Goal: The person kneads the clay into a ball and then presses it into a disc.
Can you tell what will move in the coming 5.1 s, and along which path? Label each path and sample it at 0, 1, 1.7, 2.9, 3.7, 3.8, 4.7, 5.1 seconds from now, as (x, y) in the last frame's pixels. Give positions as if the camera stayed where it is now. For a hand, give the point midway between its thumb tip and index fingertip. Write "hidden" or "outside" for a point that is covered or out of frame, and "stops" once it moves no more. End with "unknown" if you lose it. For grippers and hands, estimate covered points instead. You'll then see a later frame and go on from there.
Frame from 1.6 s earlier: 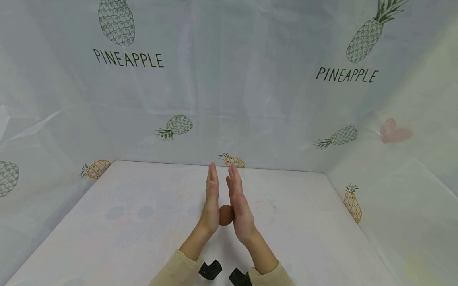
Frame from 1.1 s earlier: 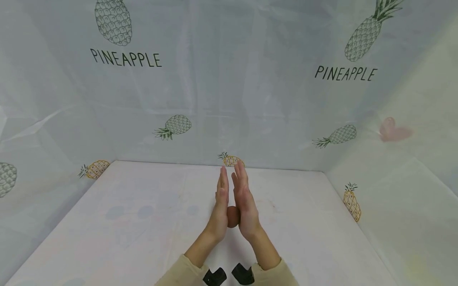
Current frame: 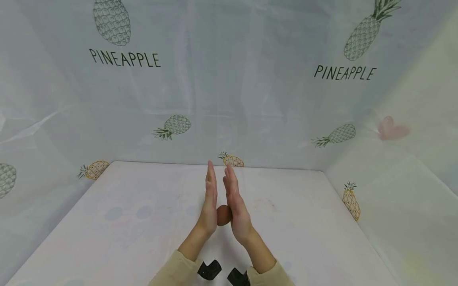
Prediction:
left hand: (209, 172) (223, 178) (210, 171) (219, 176) (215, 174) (216, 175) (218, 176) (210, 172)

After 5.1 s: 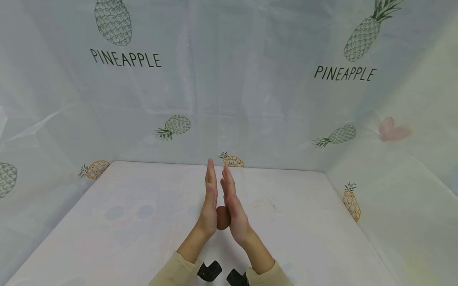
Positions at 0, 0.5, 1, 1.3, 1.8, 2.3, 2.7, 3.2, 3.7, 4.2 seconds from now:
brown clay ball: (223, 218) (229, 218) (234, 218) (231, 219) (221, 218) (231, 218) (238, 218) (230, 218) (224, 216) (230, 217)
left hand: (210, 172) (218, 176) (225, 180) (220, 178) (206, 172) (220, 178) (230, 182) (221, 180) (210, 173) (221, 179)

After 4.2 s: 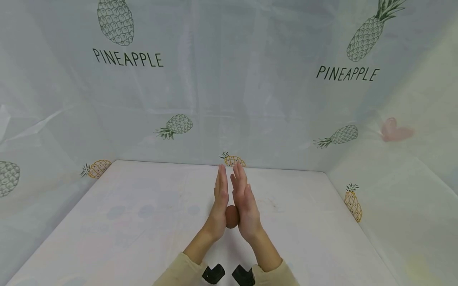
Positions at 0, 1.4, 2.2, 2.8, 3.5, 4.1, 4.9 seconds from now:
brown clay ball: (232, 217) (222, 216) (233, 218) (225, 216) (228, 217) (239, 217) (226, 217)
left hand: (223, 179) (204, 170) (225, 180) (210, 173) (217, 175) (229, 182) (211, 174)
right hand: (245, 173) (234, 177) (243, 175) (233, 179) (239, 177) (255, 170) (236, 177)

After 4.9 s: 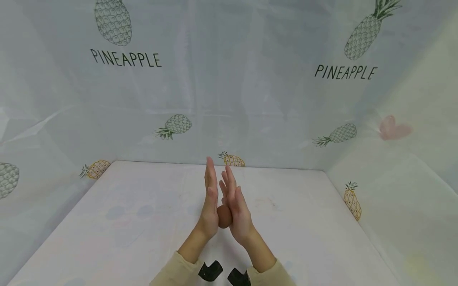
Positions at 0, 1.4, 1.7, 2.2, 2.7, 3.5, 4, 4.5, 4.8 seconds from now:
left hand: (209, 173) (220, 178) (210, 173) (204, 169) (212, 173) (219, 177) (206, 171) (211, 173) (218, 177)

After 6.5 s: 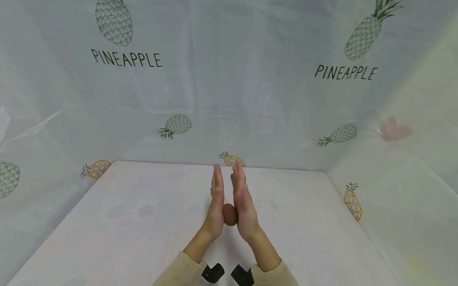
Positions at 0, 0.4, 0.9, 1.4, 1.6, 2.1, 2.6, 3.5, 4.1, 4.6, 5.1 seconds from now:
brown clay ball: (230, 214) (235, 216) (237, 216) (227, 216) (224, 215) (222, 213) (232, 216) (222, 215) (219, 215) (230, 215) (237, 215)
left hand: (217, 178) (223, 180) (226, 183) (215, 176) (209, 172) (205, 171) (222, 180) (203, 171) (202, 169) (220, 178) (229, 182)
right hand: (243, 174) (249, 172) (251, 170) (235, 176) (232, 177) (234, 177) (243, 173) (230, 178) (228, 180) (243, 173) (254, 169)

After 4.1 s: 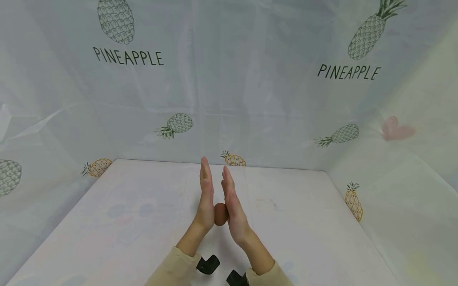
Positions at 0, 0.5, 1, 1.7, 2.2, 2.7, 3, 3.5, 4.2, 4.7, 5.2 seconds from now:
brown clay ball: (221, 214) (232, 215) (239, 215) (226, 216) (221, 213) (227, 213) stops
left hand: (204, 169) (222, 177) (230, 182) (212, 173) (199, 168) (208, 173) (208, 175) (206, 175) (207, 175) (208, 174) (211, 174)
right hand: (230, 179) (245, 173) (256, 169) (235, 176) (233, 177) (238, 175) stops

